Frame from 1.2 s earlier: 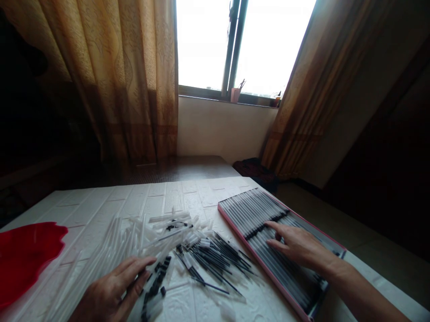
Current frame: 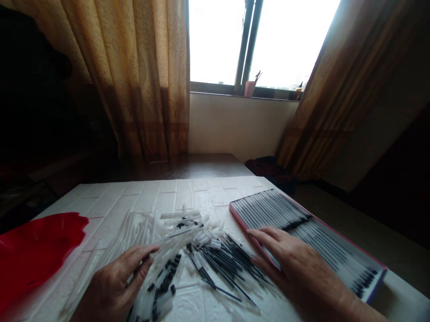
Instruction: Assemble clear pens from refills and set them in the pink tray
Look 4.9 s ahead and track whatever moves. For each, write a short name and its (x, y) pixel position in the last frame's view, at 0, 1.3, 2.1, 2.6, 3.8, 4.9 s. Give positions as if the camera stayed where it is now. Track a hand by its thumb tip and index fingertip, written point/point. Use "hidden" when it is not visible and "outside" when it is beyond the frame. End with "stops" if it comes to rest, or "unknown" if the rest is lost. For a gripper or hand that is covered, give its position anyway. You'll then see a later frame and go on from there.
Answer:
clear pen barrel: hidden hidden (150, 270) (161, 281) (149, 267) (172, 273)
left hand: (154, 265)/(160, 251) (143, 257)/(157, 249) (153, 277)/(163, 267) (162, 290)/(174, 275) (147, 275)/(161, 273) (163, 281)/(172, 274)
right hand: (255, 254)/(245, 238) (139, 300)/(145, 315) (224, 270)/(224, 281) (219, 276)/(217, 284) (201, 258)/(193, 264) (196, 270)/(189, 275)

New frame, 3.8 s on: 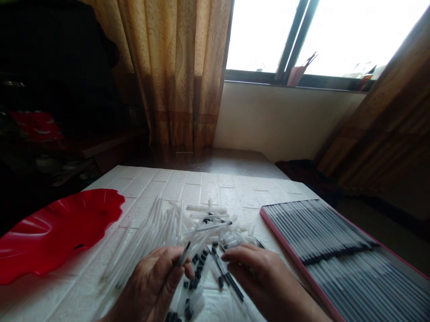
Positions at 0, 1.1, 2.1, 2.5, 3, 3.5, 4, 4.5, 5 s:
clear pen barrel: (181, 259) (202, 270) (202, 272) (202, 272) (203, 280) (202, 271) (204, 281) (203, 275) (203, 273)
left hand: (181, 269)/(193, 269) (194, 278)/(202, 271) (196, 284)/(203, 271) (196, 281)/(203, 272) (197, 289)/(203, 279) (194, 281)/(202, 271) (196, 288)/(204, 282) (196, 285)/(203, 274) (196, 284)/(203, 272)
right hand: (234, 263)/(224, 266) (228, 275)/(220, 278) (220, 274)/(210, 275) (218, 271)/(208, 272) (219, 267)/(228, 293) (219, 275)/(213, 274) (217, 273)/(228, 302) (220, 270)/(220, 283) (221, 274)/(212, 272)

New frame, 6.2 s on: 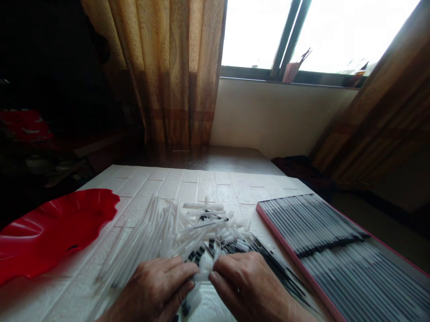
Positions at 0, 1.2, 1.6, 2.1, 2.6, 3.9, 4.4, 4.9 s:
clear pen barrel: (200, 276) (192, 255) (182, 255) (166, 241) (180, 258) (194, 278) stops
clear pen cap: hidden hidden hidden hidden (221, 240) (204, 274) (201, 276) (199, 279)
left hand: (192, 282)/(200, 277) (177, 251)/(175, 238) (168, 232)/(169, 227) (169, 236)/(180, 245) (185, 255)/(193, 271) (194, 282)/(203, 285) (191, 280)/(192, 295) unknown
right hand: (212, 271)/(224, 293) (222, 255)/(229, 283) (212, 284)/(226, 305) (209, 283)/(207, 293) (223, 257)/(213, 258) (205, 279)/(199, 281) (196, 280)/(193, 290) (191, 283)/(193, 298)

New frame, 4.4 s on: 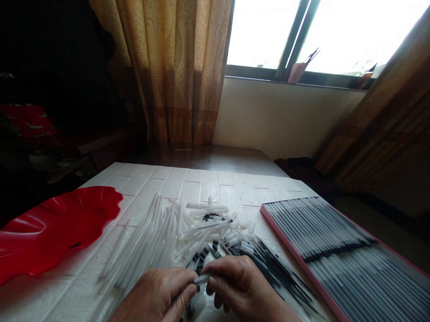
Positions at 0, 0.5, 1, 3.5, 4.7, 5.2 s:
clear pen barrel: (199, 281) (198, 284) (200, 278) (339, 281) hidden hidden
black ink refill: hidden hidden hidden hidden (226, 213) (243, 208)
right hand: (201, 282)/(198, 292) (197, 286)/(198, 300) (203, 269)/(204, 282) (327, 265)/(315, 270) (236, 239)/(225, 224) (235, 224)/(234, 226)

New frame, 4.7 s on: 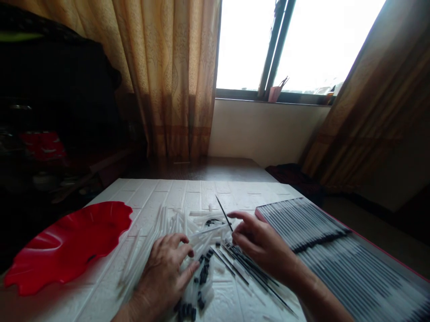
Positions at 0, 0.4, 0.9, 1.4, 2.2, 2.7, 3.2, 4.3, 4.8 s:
clear pen barrel: (188, 250) (195, 251) (197, 244) (197, 272) (197, 271) (196, 265) (195, 259) (193, 257) (197, 263)
black ink refill: (225, 216) (239, 210) (230, 224) (224, 223) (229, 244) hidden hidden hidden hidden
small black end plug: hidden hidden hidden hidden hidden hidden hidden (207, 258) (213, 248)
left hand: (192, 260)/(193, 258) (188, 259)/(192, 257) (185, 240)/(183, 239) (198, 252)/(206, 252) (208, 268)/(216, 262) unknown
right hand: (235, 236)/(225, 225) (233, 223)/(233, 226) (222, 235)/(225, 240) (226, 237)/(221, 229) (248, 222)/(239, 233) (219, 255)/(209, 243) (220, 252)/(212, 257) (212, 254)/(208, 261) (216, 245)/(211, 250)

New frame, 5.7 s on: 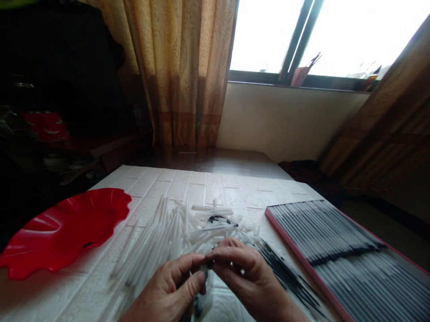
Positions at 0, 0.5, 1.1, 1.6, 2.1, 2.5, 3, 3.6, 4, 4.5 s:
clear pen barrel: (200, 271) (203, 277) (202, 281) (203, 278) stops
small black end plug: (210, 263) (210, 271) (210, 277) (211, 274) (211, 268) (211, 273) (211, 270) (214, 268) (210, 271) (211, 272)
left hand: (207, 270)/(215, 269) (213, 276)/(210, 297) (213, 281)/(212, 301) (217, 284)/(213, 305) (213, 275)/(210, 294) (216, 279)/(214, 300) (214, 276)/(209, 297) (215, 278)/(211, 301) (213, 277)/(210, 298) (211, 278)/(208, 298)
right hand: (212, 263)/(202, 266) (214, 263)/(213, 282) (213, 270)/(215, 281) (212, 269)/(221, 289) (217, 270)/(209, 272) (212, 270)/(218, 286) (219, 270)/(210, 274) (215, 264)/(215, 281) (214, 272)/(206, 279) (215, 270)/(205, 267)

